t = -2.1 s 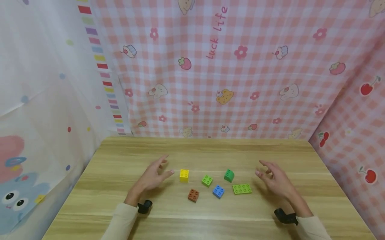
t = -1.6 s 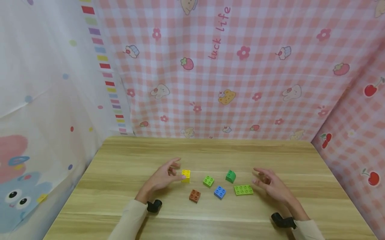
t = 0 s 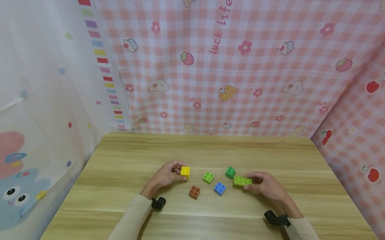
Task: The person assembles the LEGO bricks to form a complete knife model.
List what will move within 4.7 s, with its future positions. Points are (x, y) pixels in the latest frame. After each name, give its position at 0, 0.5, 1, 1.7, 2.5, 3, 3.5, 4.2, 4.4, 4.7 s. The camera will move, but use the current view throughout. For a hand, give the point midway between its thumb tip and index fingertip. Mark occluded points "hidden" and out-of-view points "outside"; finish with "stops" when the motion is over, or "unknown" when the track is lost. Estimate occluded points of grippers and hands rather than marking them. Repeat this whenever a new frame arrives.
long lime green LEGO plate: (242, 181) (226, 168) (211, 160) (194, 161) (186, 169) stops
right hand: (240, 179) (225, 168) (210, 159) (192, 160) (186, 167) stops

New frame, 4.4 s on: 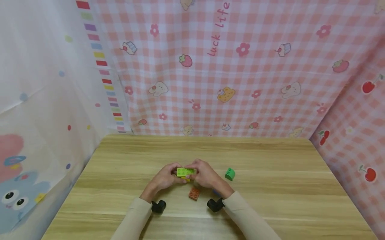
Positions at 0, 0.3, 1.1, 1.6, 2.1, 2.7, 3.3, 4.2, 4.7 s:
right hand: (185, 170) (185, 170) (185, 170) (187, 168) (203, 168) (215, 180) (215, 182) (214, 186) (215, 186)

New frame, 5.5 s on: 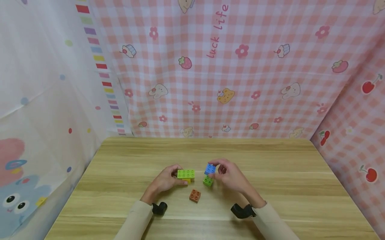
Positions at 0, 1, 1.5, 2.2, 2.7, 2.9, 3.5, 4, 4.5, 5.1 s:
blue square LEGO brick: (210, 169) (190, 165) (187, 169) (186, 171) stops
right hand: (207, 168) (189, 163) (185, 167) stops

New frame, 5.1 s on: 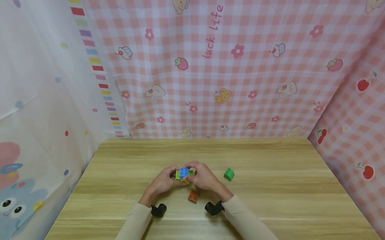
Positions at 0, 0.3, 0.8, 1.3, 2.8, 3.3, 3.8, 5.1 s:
right hand: (183, 170) (183, 171) (185, 169) (193, 172) (191, 192) stops

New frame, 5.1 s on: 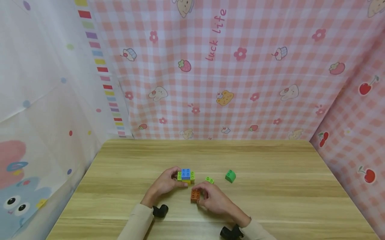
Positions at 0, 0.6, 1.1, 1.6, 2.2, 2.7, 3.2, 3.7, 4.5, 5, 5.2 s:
brown square LEGO brick: (195, 196) (193, 185) (193, 178) (191, 169) (188, 169) stops
right hand: (195, 193) (191, 183) (191, 175) (190, 166) (187, 166) (185, 167) stops

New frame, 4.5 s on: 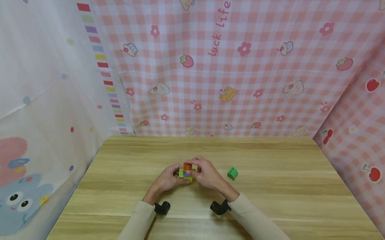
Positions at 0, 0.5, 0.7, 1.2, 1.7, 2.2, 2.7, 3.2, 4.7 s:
right hand: (185, 165) (185, 166) (185, 166) (185, 166) (186, 166) (186, 166) (188, 165) (199, 166) (207, 177)

